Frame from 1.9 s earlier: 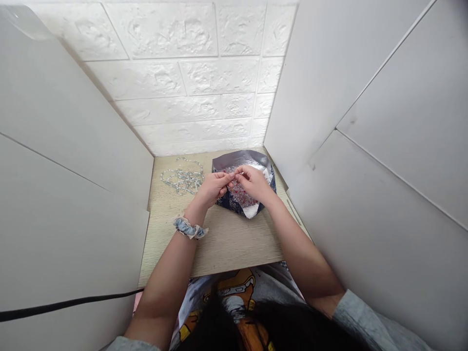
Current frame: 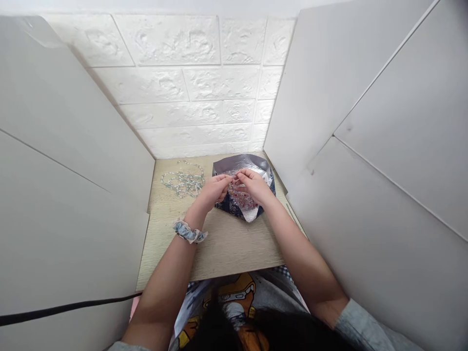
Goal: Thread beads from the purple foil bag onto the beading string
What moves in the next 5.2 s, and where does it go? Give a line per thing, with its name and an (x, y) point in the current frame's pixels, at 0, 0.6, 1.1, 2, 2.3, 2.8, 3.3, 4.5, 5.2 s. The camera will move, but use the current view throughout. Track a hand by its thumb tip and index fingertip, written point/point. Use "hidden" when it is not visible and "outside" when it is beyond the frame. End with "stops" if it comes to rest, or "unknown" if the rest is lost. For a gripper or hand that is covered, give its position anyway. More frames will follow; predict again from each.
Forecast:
small pink bead: hidden hidden hidden hidden (242, 170) (236, 172) (234, 172) stops
left hand: (235, 177)/(233, 182) (236, 175)/(233, 184) (228, 171)/(226, 180) (227, 169)/(229, 176) (228, 169)/(228, 176) (232, 171)/(229, 181) stops
right hand: (237, 175)/(236, 177) (236, 175)/(235, 176) (249, 183)/(244, 184) (245, 185)/(242, 189) (244, 176)/(239, 178) (239, 170)/(235, 175) (237, 174)/(236, 173) (236, 176)/(236, 173) (233, 177)/(232, 176)

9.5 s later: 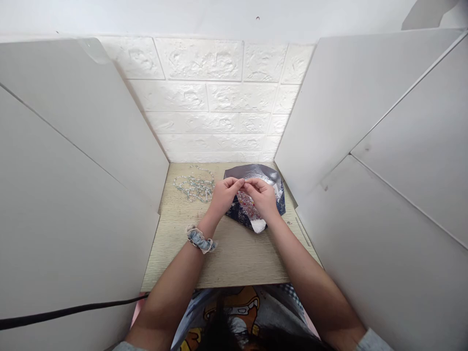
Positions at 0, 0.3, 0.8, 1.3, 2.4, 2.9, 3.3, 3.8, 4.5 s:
right hand: (245, 184)/(244, 184) (246, 184)/(245, 184) (245, 185)/(245, 184) (246, 186)/(244, 184) (248, 183)/(247, 183) (257, 177)/(254, 183) (249, 183)/(247, 183) (250, 185)/(244, 184) (248, 186)/(245, 187)

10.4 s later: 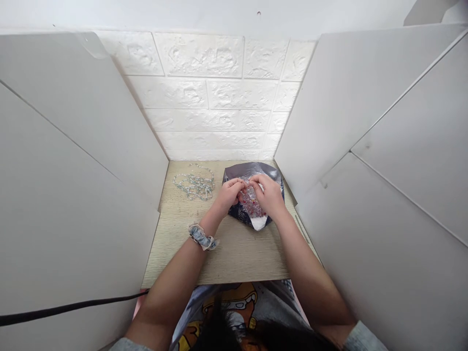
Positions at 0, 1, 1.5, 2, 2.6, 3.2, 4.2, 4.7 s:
right hand: (254, 182)/(250, 185) (259, 188)/(257, 191) (254, 184)/(251, 185) (250, 180)/(250, 180) stops

